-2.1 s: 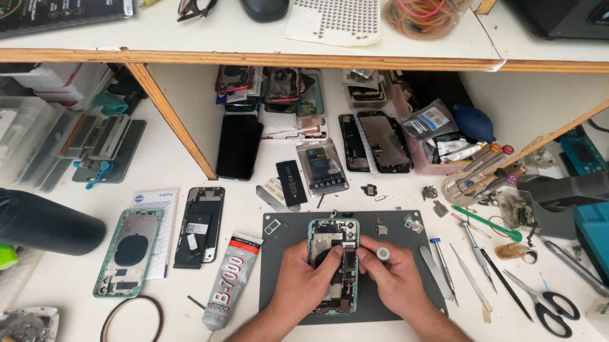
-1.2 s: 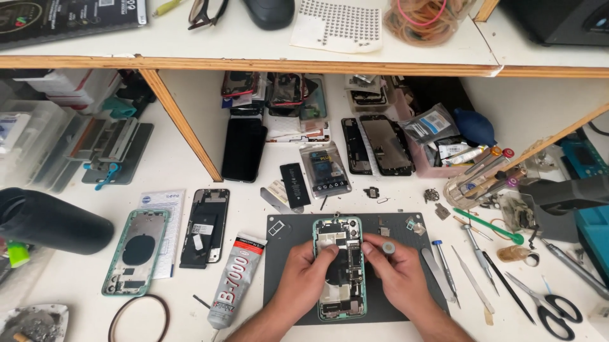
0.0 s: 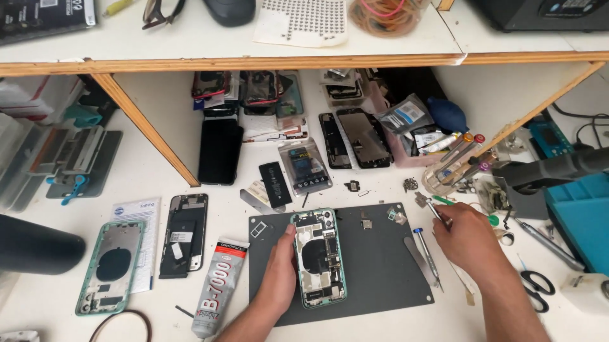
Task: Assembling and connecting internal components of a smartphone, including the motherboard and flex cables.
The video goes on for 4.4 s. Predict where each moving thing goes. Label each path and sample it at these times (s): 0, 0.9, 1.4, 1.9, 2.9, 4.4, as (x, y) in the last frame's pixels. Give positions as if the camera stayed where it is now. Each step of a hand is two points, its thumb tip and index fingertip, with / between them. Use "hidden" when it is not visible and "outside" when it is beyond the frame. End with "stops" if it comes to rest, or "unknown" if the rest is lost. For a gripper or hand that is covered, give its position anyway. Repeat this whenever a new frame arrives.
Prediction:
open green phone chassis with motherboard: (319, 257) (324, 264) (325, 250) (325, 263) (329, 265) (324, 265)
silver precision screwdriver: (437, 214) (431, 215) (431, 225) stops
small black flex cable component: (318, 216) (318, 216) (318, 216) (318, 216) (326, 217) (305, 254)
left hand: (287, 228)/(300, 228) (294, 228)/(319, 245) (293, 231)/(324, 224) (307, 267)/(278, 232) (307, 288)/(289, 259) (306, 285)/(287, 265)
right hand: (438, 220)/(435, 207) (430, 218)/(432, 205) (319, 283)/(337, 229) (336, 294)/(334, 244) (331, 219)/(331, 209) (308, 252)/(307, 247)

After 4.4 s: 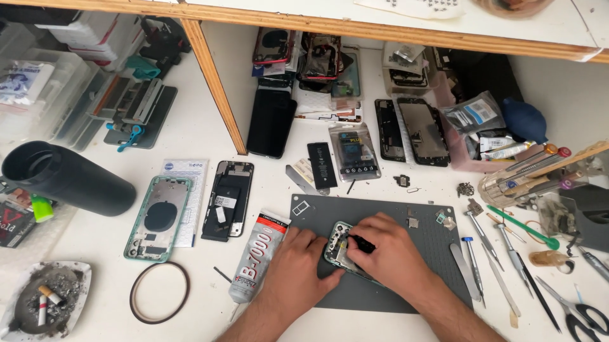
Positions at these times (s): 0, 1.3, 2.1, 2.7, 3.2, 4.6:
left hand: (340, 271)/(323, 248) (340, 271)/(324, 246) (341, 272)/(330, 236) (355, 279)/(338, 237) (343, 259)/(331, 234) (340, 260)/(325, 245)

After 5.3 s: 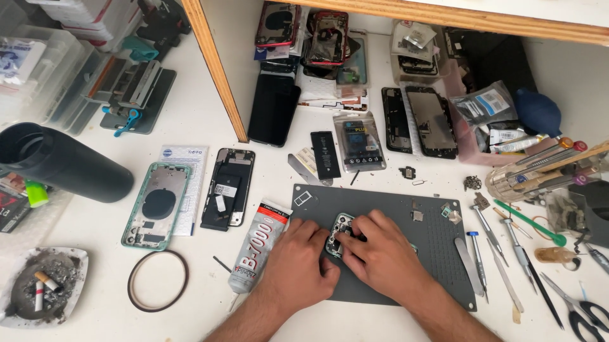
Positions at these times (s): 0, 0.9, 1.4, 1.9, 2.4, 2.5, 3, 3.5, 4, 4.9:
right hand: (346, 245)/(339, 235) (350, 245)/(338, 234) (354, 245)/(337, 236) (357, 243)/(335, 234) (357, 245)/(344, 239) (355, 251)/(343, 238) (365, 242)/(346, 239) (364, 242)/(348, 236) (357, 248)/(339, 236) (352, 248)/(338, 233)

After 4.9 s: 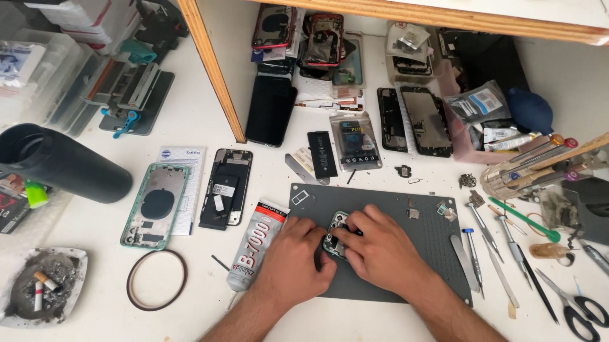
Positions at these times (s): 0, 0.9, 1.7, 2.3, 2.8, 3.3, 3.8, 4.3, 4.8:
thin black spudger: (540, 288) (540, 288) (540, 288) (540, 288) (540, 288) (540, 288) (540, 288) (555, 294) (566, 314)
left hand: (322, 255)/(321, 246) (329, 259)/(333, 235) (331, 260)/(332, 234) (328, 256)/(333, 227) (323, 252)/(331, 228) stops
right hand: (349, 245)/(335, 230) (353, 244)/(342, 237) (355, 244)/(344, 238) (374, 227)/(357, 219) (558, 297)/(552, 337) unknown

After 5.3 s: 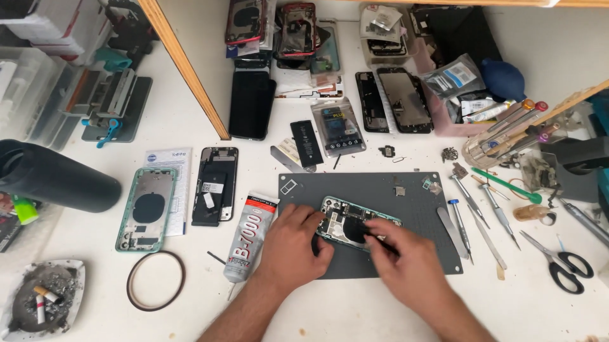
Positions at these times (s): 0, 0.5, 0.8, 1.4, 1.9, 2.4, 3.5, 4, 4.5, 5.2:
thin black spudger: (381, 239) (344, 229) (343, 230) (344, 229) (342, 228) (343, 227) (530, 235) (523, 234) stops
thin roll of amber tape: (156, 280) (156, 280) (156, 280) (156, 280) (156, 280) (156, 280) (156, 280) (159, 276) (160, 289) (407, 273)
left hand: (319, 241)/(322, 218) (323, 238)/(322, 222) (323, 238)/(322, 221) (324, 239)/(322, 222) (323, 238)/(322, 220) (324, 237)/(321, 224) (327, 238)/(328, 225) (182, 269)/(169, 280) (183, 300)/(181, 290) (388, 276)/(393, 277)
right hand: (371, 242)/(366, 226) (355, 247)/(349, 229) (355, 245)/(348, 228) (355, 246)/(347, 228) (355, 245)/(347, 229) (355, 244)/(347, 228) (511, 238)/(511, 224) unknown

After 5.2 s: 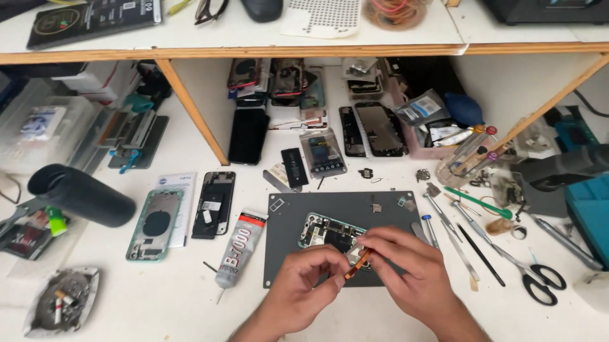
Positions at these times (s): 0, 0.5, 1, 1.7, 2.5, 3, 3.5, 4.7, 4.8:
thin roll of amber tape: (355, 267) (353, 248) (342, 252) (343, 254) (370, 234) (370, 234) (358, 228) (352, 241) (352, 242)
left hand: (345, 274)/(349, 274) (345, 260)/(358, 266) (334, 265)/(349, 269) (330, 270)/(346, 266) outside outside (238, 133)/(254, 136) (335, 254)/(366, 244) (336, 253)/(365, 245)
right hand: (371, 253)/(360, 240) (366, 241)/(357, 229) (362, 241)/(355, 231) (360, 245)/(352, 235) (394, 240)/(387, 222) (391, 240)/(386, 223) (379, 228)/(374, 215) (369, 232)/(363, 222) (369, 233)/(363, 223)

